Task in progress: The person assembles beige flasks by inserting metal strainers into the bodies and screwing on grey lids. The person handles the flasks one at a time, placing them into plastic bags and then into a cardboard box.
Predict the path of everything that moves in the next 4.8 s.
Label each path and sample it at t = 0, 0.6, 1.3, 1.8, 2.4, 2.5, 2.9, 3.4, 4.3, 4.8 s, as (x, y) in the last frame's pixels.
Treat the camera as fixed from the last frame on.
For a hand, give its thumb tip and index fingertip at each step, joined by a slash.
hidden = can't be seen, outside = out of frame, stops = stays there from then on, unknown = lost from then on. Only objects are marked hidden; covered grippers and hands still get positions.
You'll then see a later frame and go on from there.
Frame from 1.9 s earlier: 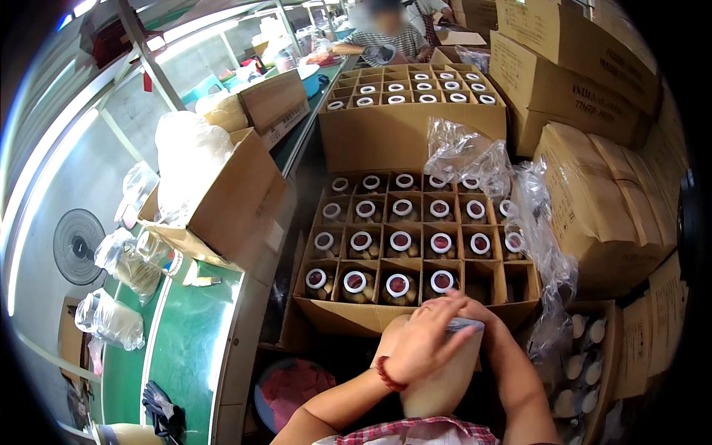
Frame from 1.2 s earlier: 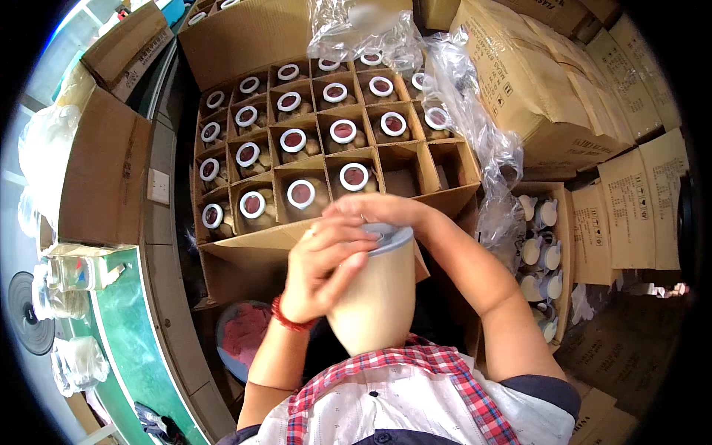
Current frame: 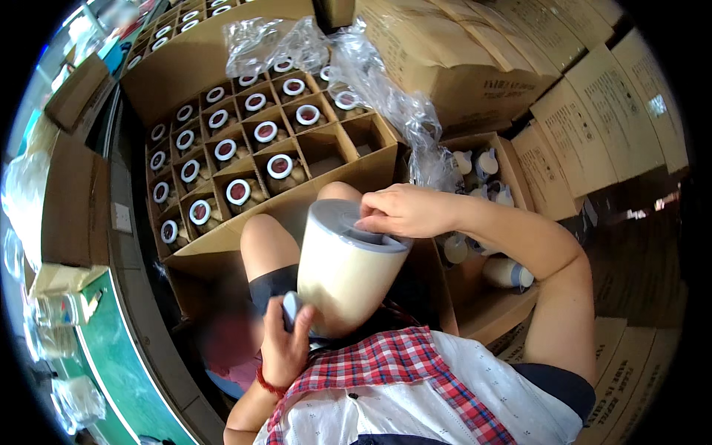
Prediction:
beige flask body: (345, 276) (302, 259) (284, 275) (284, 275) (284, 275) (284, 275) (284, 275) (299, 264) (81, 424) (93, 428)
grey screw lid: (358, 226) (264, 218) (282, 206) (282, 206) (282, 206) (282, 206) (282, 206) (278, 200) hidden hidden
clear plastic bag: (431, 158) (436, 190) (312, 141) (255, 178) (263, 165) (265, 168) (242, 198) (289, 248) (80, 424) (93, 429)
left hand: (296, 299)/(292, 311) (246, 293)/(260, 298) (274, 157)/(262, 131) (233, 245)/(226, 229) (219, 224)/(221, 218) (240, 242)/(240, 242) (226, 282)/(229, 280) (280, 370)/(271, 355) (91, 439)/(98, 436) (79, 378)/(74, 381)
right hand: (358, 226)/(372, 222) (449, 251)/(449, 233) (310, 145)/(307, 168) (325, 213)/(346, 206) (338, 215)/(338, 207) (342, 220)/(340, 214) (348, 258)/(348, 254) (404, 313)/(398, 308) (442, 240)/(437, 218) (539, 190)/(542, 163)

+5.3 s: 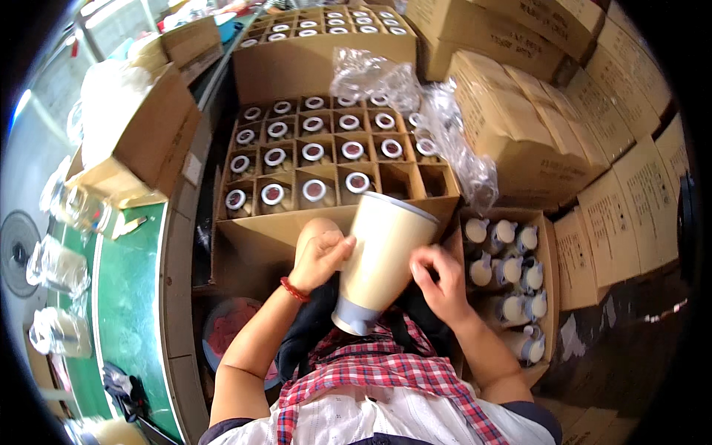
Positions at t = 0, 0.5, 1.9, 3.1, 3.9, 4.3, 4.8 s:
beige flask body: (380, 261) (359, 269) (393, 263) (362, 255) stops
grey screw lid: (400, 207) (360, 214) (382, 192) (363, 202) (319, 176) (300, 135) (267, 156)
left hand: (340, 233)/(342, 251) (316, 197)/(349, 197) (394, 196)/(381, 159) (310, 169)/(324, 166) (319, 180)/(317, 169) (277, 136)/(282, 130) (246, 170)/(258, 161)
right hand: (409, 271)/(415, 264) (381, 197)/(362, 212) (367, 173)/(336, 181) (394, 154)/(365, 163) (352, 167)/(342, 155) (329, 156)/(327, 112) (364, 178)/(363, 164)

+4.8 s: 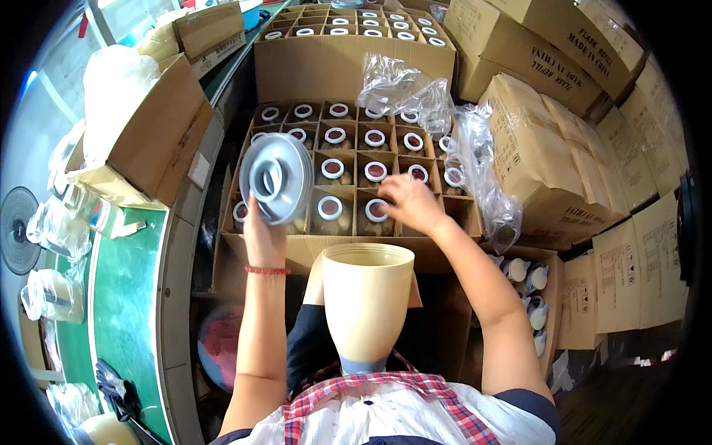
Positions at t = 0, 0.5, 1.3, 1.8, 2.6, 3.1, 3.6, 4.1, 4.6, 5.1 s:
grey screw lid: (276, 178) (285, 207) (296, 187) (269, 199) (280, 219) (301, 206) (378, 246) (381, 259) (374, 258) (371, 256)
silver flask liner: (377, 215) (374, 208) (373, 213) (358, 248) (370, 262) (370, 263) hidden hidden hidden hidden
left hand: (251, 193)/(266, 183) (308, 215)/(335, 214) (338, 194)/(361, 186) (286, 218)/(309, 213) (266, 243)/(273, 235) (283, 236)/(277, 214) (331, 244)/(352, 246) (335, 258)/(352, 264) (328, 246)/(348, 238) (319, 236)/(343, 231)
right hand: (380, 210)/(380, 194) (381, 214)/(385, 204) (381, 175)/(374, 171) (368, 263)/(373, 239) (360, 253)/(385, 236) (358, 234)/(377, 223) (420, 248)/(401, 249) (418, 271)/(405, 273) (402, 204)/(365, 220) (423, 226)/(400, 225)

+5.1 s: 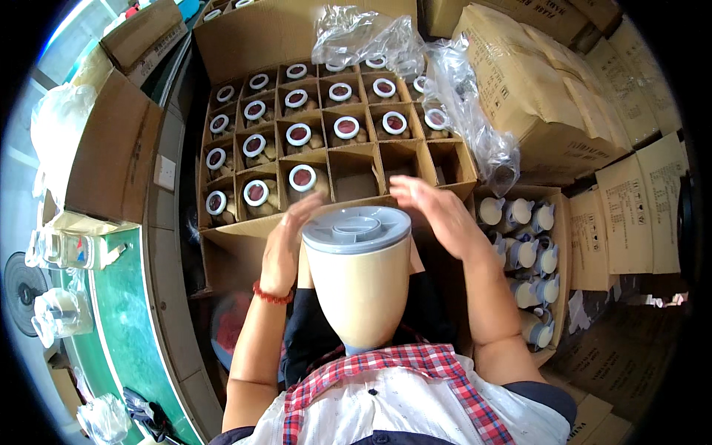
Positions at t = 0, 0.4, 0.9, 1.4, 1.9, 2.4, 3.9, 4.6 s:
beige flask body: (360, 291) (349, 297) (355, 290) (359, 292) (373, 296) (355, 305) (365, 295) (370, 343)
grey screw lid: (356, 228) (341, 237) (348, 230) (354, 234) (380, 229) (350, 244) (367, 233) (378, 312)
left hand: (291, 217)/(320, 203) (289, 225)/(319, 231) (304, 235)/(323, 233) (322, 243)/(338, 242) (385, 253)/(388, 243) (296, 252)/(319, 260) (307, 234)/(332, 244) (345, 227)/(364, 220)
right hand: (412, 185)/(387, 185) (404, 225)/(389, 211) (406, 224)/(388, 214) (384, 208)/(364, 212) (366, 179)/(332, 206) (400, 240)/(390, 222) (407, 196)/(382, 205) (404, 301)/(372, 304)

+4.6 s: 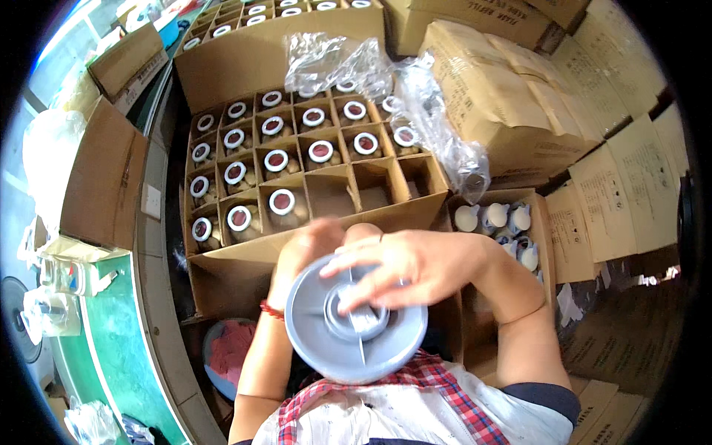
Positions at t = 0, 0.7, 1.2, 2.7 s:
beige flask body: (356, 350) (364, 350) (323, 302) (337, 306)
grey screw lid: (356, 315) (406, 333) (327, 246) hidden
clear plastic bag: (462, 161) (462, 161) (462, 161) (326, 244)
left hand: (319, 244)/(337, 237) (325, 305)/(321, 306) (275, 268)/(279, 285) (264, 312)/(259, 307)
right hand: (379, 303)/(350, 309) (413, 343)/(421, 316) (472, 183)/(492, 174) (394, 340)/(393, 336)

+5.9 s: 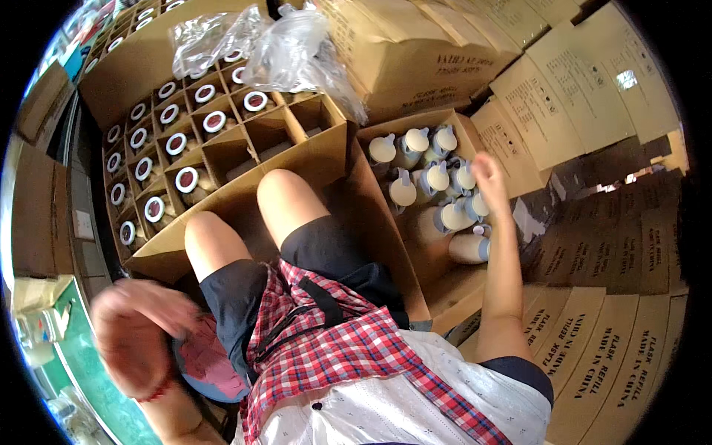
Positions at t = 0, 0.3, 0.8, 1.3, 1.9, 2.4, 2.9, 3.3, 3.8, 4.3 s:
beige flask body: (443, 220) (434, 217) (437, 227) (233, 300) (221, 276) (221, 259) (208, 250) (222, 238) (226, 256) (218, 245)
grey screw lid: hidden hidden hidden (202, 238) (206, 229) (209, 218) (218, 212) (214, 201) (217, 211) (179, 181)
right hand: (472, 164)/(476, 154) (430, 211)/(453, 195) (475, 228)/(478, 221) (320, 281)/(312, 253) (223, 173)/(204, 206) (202, 173)/(189, 181) (196, 156)/(189, 166) (203, 153)/(184, 177) (209, 176)/(198, 181) (170, 163)/(161, 179)

